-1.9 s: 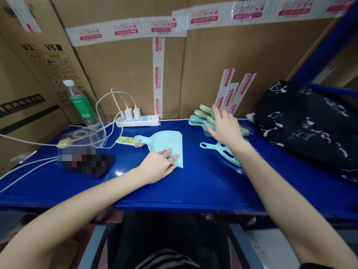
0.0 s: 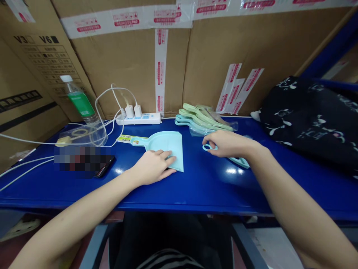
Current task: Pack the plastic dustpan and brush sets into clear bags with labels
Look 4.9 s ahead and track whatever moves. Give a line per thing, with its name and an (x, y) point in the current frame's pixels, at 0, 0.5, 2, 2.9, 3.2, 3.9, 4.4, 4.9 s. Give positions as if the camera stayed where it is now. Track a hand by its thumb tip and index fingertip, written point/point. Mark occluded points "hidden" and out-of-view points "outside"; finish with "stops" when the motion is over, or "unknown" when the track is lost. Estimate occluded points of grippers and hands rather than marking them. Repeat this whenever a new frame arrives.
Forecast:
light blue dustpan: (166, 146) (169, 152) (190, 169) (188, 167) (191, 168) (190, 170) stops
light blue hand brush: (238, 155) (236, 155) (191, 160) (188, 169) stops
left hand: (174, 170)/(172, 160) (181, 183)/(179, 169) (183, 184)/(191, 189) (164, 148)/(166, 152) (168, 153)/(169, 154) (167, 156)/(168, 160) (168, 158)/(169, 159) (169, 162)/(170, 159)
right hand: (210, 149)/(203, 148) (211, 149)/(206, 149) (166, 158)/(161, 156) (172, 163)/(163, 148) (172, 162)/(162, 149) (170, 162)/(163, 154) (170, 165)/(164, 157) (169, 165)/(167, 158)

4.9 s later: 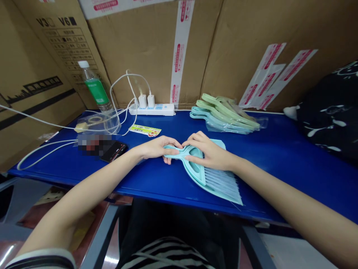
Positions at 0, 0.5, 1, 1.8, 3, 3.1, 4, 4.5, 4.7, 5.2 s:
light blue dustpan: (206, 167) (199, 165) stops
light blue hand brush: (204, 167) (197, 163) (195, 163) (199, 167) (195, 160) stops
yellow-green paper label: (145, 131) (145, 131) (146, 129) (189, 144) (206, 161) (208, 160) (209, 163) stops
clear plastic bag: (99, 125) (99, 125) (99, 125) (99, 125) (99, 125) (99, 125) (99, 125) (99, 125) (96, 127) (104, 132)
left hand: (182, 155)/(183, 152) (174, 150)/(171, 157) (155, 137)/(153, 135) (190, 159)/(188, 162) (199, 186)/(199, 179) (198, 192)/(201, 180) (189, 157)/(186, 157) (138, 120)/(138, 119) (130, 124)/(127, 123) (134, 129)/(133, 131)
right hand: (183, 158)/(179, 151) (194, 144)/(185, 140) (196, 145)/(187, 141) (199, 134)/(190, 128) (203, 140)/(201, 141) (202, 142)/(200, 141) (207, 135)/(201, 138) (205, 136)/(200, 142) (204, 136)/(200, 142) (201, 138)/(196, 143)

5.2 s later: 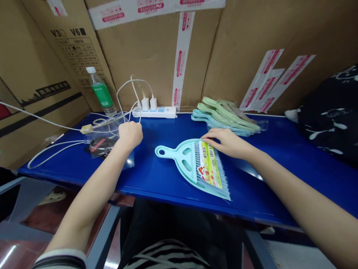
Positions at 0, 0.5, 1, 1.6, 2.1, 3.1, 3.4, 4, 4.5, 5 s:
light blue dustpan: (199, 165) (199, 165) (201, 163) (202, 161) (210, 160) (209, 162) (206, 161) (197, 166) stops
light blue hand brush: (194, 162) (194, 162) (197, 161) (199, 159) (206, 157) (204, 158) (201, 158) (194, 160) (195, 156) (194, 159)
yellow-green paper label: (209, 164) (209, 164) (212, 164) (212, 161) (221, 160) (219, 160) (216, 160) (206, 163) (207, 158) (205, 161)
clear plastic bag: (109, 133) (133, 129) (141, 134) (141, 138) (145, 153) (150, 150) (153, 153) (155, 154) (159, 157) (157, 156)
left hand: (137, 131)/(136, 133) (161, 142)/(161, 146) (165, 139)/(167, 140) (158, 141)/(162, 139) (162, 144)/(159, 139) (158, 140)/(164, 138) (161, 139)/(167, 137) (167, 140)/(174, 139) (167, 141)/(172, 138) (156, 131)/(160, 129)
right hand: (202, 139)/(197, 145) (201, 138)/(196, 144) (201, 138)/(195, 142) (207, 138)/(203, 144) (214, 136)/(213, 142) (211, 134)/(213, 143) (211, 135)/(213, 143) (205, 137)/(204, 146) (208, 135)/(207, 143) (204, 137)/(203, 145)

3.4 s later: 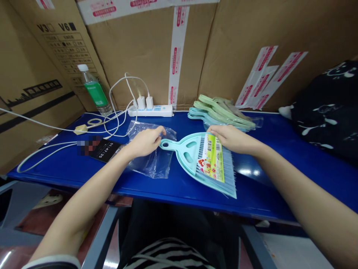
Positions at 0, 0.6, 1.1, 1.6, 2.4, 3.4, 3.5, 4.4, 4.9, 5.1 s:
light blue dustpan: (203, 160) (194, 165) (196, 160) (195, 162) (194, 162) (189, 163) (191, 162) (192, 162) (188, 159) (186, 158)
light blue hand brush: (197, 157) (189, 160) (191, 156) (190, 159) (189, 157) (184, 159) (186, 158) (187, 157) (183, 155) (181, 154)
yellow-green paper label: (213, 158) (203, 162) (204, 157) (202, 160) (201, 159) (195, 161) (197, 161) (198, 161) (194, 159) (191, 158)
clear plastic bag: (149, 153) (151, 154) (155, 157) (154, 156) (158, 155) (162, 157) (163, 157) (165, 155) stops
left hand: (158, 138)/(164, 136) (164, 139)/(170, 138) (164, 140)/(168, 137) (152, 130)/(156, 128) (137, 139)/(142, 132) (143, 142)/(147, 138) (145, 143)/(149, 136) (154, 141)/(152, 132) (153, 139)/(151, 132) (152, 138)/(153, 133)
right hand: (207, 133)/(210, 141) (202, 136)/(200, 144) (205, 133)/(204, 141) (200, 135)/(199, 144) (201, 134)/(203, 139) (198, 136)/(200, 140) (198, 135)/(201, 140) (200, 135)/(202, 140) (196, 134)/(200, 138) (196, 133)/(195, 139)

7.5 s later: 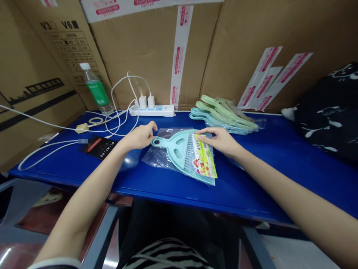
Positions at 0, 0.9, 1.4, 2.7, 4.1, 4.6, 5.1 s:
light blue dustpan: (190, 154) (185, 151) (185, 151) (175, 153) (176, 154) (180, 154) (179, 151)
light blue hand brush: (185, 152) (181, 149) (181, 149) (172, 149) (175, 149) (179, 149) (179, 146)
yellow-green paper label: (204, 157) (193, 152) (192, 151) (180, 155) (178, 157) (181, 158) (179, 154)
clear plastic bag: (178, 153) (175, 152) (175, 152) (177, 159) (181, 162) (184, 162) (181, 157)
left hand: (151, 138)/(156, 133) (147, 135)/(152, 130) (147, 135)/(151, 130) (149, 130)/(148, 127) (156, 141)/(154, 144) (160, 140)/(161, 142) (160, 135)/(164, 137)
right hand: (194, 138)/(194, 138) (197, 136)/(195, 133) (198, 135)/(195, 132) (207, 149)/(212, 151) (196, 152)/(200, 146) (202, 165)/(208, 154) (201, 166)/(206, 155)

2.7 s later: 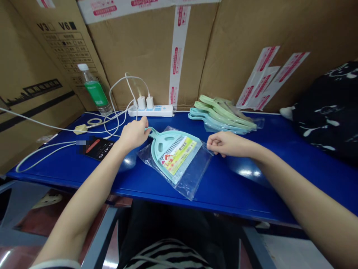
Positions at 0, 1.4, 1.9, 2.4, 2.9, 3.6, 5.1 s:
light blue hand brush: (171, 149) (173, 150) (178, 150) (177, 147) stops
left hand: (147, 130)/(147, 127) (155, 142)/(153, 144) (158, 140)/(160, 142) (159, 135)/(162, 137) (170, 152)/(166, 154) (175, 168)/(170, 164) (161, 183)/(174, 177)
right hand: (206, 149)/(210, 151) (194, 153)/(199, 146) (200, 166)/(207, 155) (200, 167)/(204, 155) (201, 168)/(204, 155) (201, 168)/(208, 161) (195, 169)/(183, 172)

